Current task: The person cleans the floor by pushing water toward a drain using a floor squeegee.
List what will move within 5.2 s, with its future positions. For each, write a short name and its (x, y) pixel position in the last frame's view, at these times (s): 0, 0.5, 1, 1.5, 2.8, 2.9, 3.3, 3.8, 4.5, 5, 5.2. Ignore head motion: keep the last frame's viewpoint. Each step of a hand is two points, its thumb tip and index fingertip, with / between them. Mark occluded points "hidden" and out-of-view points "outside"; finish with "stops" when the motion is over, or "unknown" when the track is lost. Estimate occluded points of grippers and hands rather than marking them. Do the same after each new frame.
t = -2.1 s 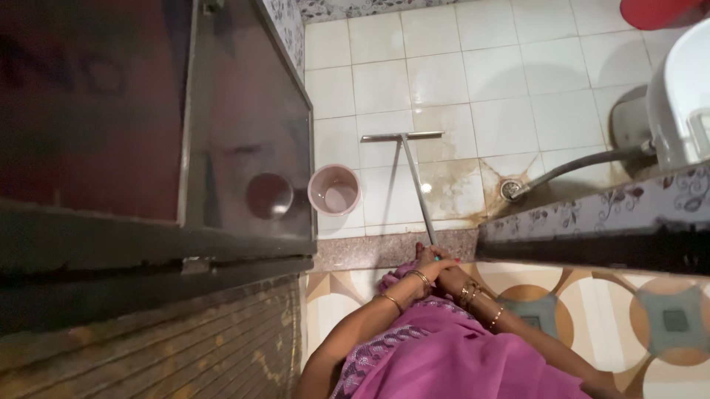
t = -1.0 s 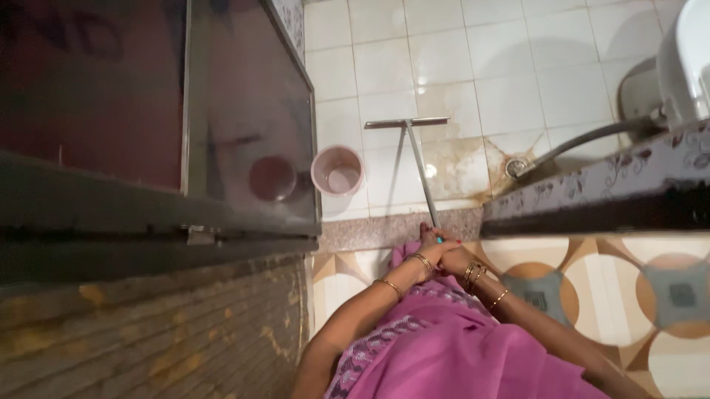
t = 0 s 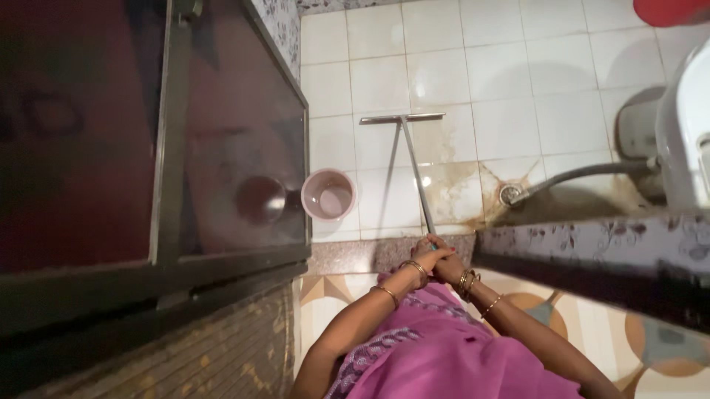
long-handled floor squeegee: (415, 167) (411, 124) (409, 196) (408, 231) (405, 189) (408, 206) (406, 239) (408, 180) (405, 141) (408, 236) (407, 248)
left hand: (451, 250)/(435, 238) (445, 204)/(427, 198) (451, 279)/(441, 270) (461, 311)/(450, 307) (452, 268)/(441, 258) (455, 292)/(441, 282) (467, 328)/(460, 315) (455, 260)/(448, 254) (443, 221)/(435, 215) (451, 323)/(453, 324) (459, 333)/(458, 336)
right hand: (426, 254)/(427, 232) (424, 215)/(426, 192) (427, 291)/(428, 259) (428, 325)/(428, 294) (433, 277)/(431, 253) (433, 299)/(431, 274) (442, 331)/(437, 299) (440, 268)/(432, 247) (436, 228)/(430, 205) (438, 338)/(433, 305) (443, 354)/(436, 318)

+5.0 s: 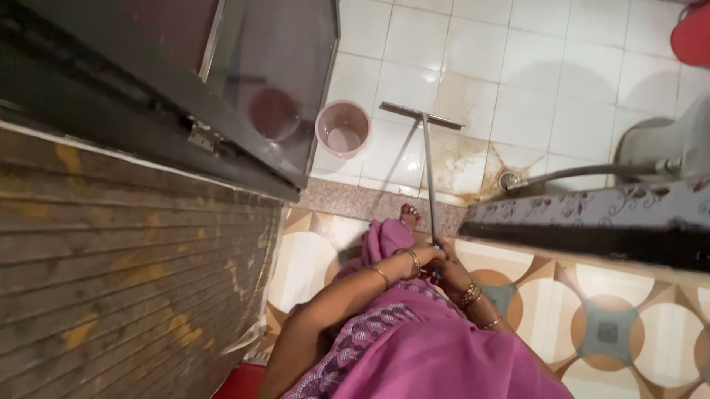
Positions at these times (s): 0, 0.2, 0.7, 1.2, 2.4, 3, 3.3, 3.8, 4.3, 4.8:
long-handled floor squeegee: (429, 167) (425, 178) (440, 130) (449, 72) (436, 151) (442, 56) (433, 73) (426, 178) (435, 165) (460, 59)
left hand: (445, 257)/(446, 260) (450, 268)/(447, 271) (445, 220)/(447, 216) (445, 152)/(446, 149) (441, 232)/(440, 235) (437, 134)/(440, 140) (438, 157)/(443, 159) (450, 264)/(458, 261) (460, 258)/(465, 255) (461, 143)/(462, 136)
right hand: (432, 263)/(434, 237) (433, 276)/(434, 248) (435, 220)/(432, 207) (443, 153)/(441, 137) (426, 243)/(433, 227) (433, 141)/(431, 130) (431, 167)/(431, 155) (436, 273)/(438, 257) (442, 262)/(450, 245) (454, 145)/(466, 127)

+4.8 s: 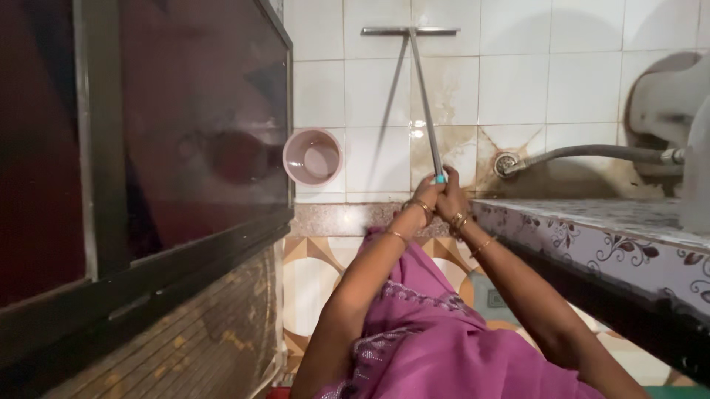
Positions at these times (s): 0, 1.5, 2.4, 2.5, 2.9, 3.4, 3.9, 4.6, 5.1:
long-handled floor squeegee: (424, 92) (425, 198) (413, 156) (415, 183) (420, 260) (414, 184) (409, 95) (415, 240) (415, 205)
left hand: (444, 183)/(444, 172) (455, 296)/(457, 290) (446, 254)/(450, 252) (450, 280)/(454, 282) (457, 346)/(453, 349) (444, 280)/(443, 280) (431, 191)/(433, 184) (457, 340)/(455, 348) (451, 306)/(450, 314)
right hand: (437, 190)/(446, 166) (446, 312)/(452, 279) (437, 266)/(439, 236) (440, 293)/(441, 263) (442, 371)/(446, 337) (429, 297)/(434, 267) (429, 200)/(434, 170) (445, 351)/(453, 315) (441, 315)/(448, 285)

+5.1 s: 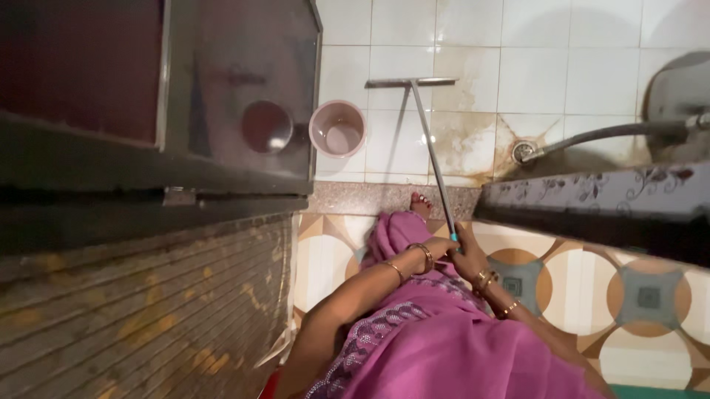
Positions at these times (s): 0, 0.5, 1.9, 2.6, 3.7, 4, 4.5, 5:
long-handled floor squeegee: (429, 143) (431, 41) (433, 139) (434, 40) (442, 176) (437, 112) (436, 48) (434, 162)
left hand: (459, 242)/(458, 251) (451, 141)/(456, 148) (459, 229)/(459, 236) (449, 142)/(454, 139) (476, 267)/(474, 272) (461, 204)/(460, 207) (454, 145)/(457, 147) (462, 257)/(463, 258)
right hand: (449, 247)/(458, 220) (445, 146)/(454, 122) (448, 238)/(454, 211) (443, 140)/(451, 116) (463, 277)/(470, 251) (451, 215)/(456, 187) (447, 142)/(447, 123) (449, 267)/(450, 245)

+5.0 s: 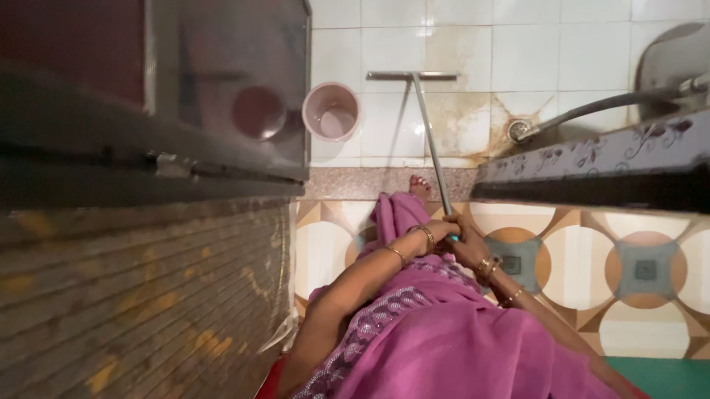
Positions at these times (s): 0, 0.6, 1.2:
long-handled floor squeegee: (430, 137) (432, 144) (430, 40)
left hand: (458, 232)/(460, 234) (458, 233)/(457, 236) (454, 132)/(457, 132)
right hand: (445, 240)/(446, 220) (443, 245)/(450, 225) (442, 133)/(447, 118)

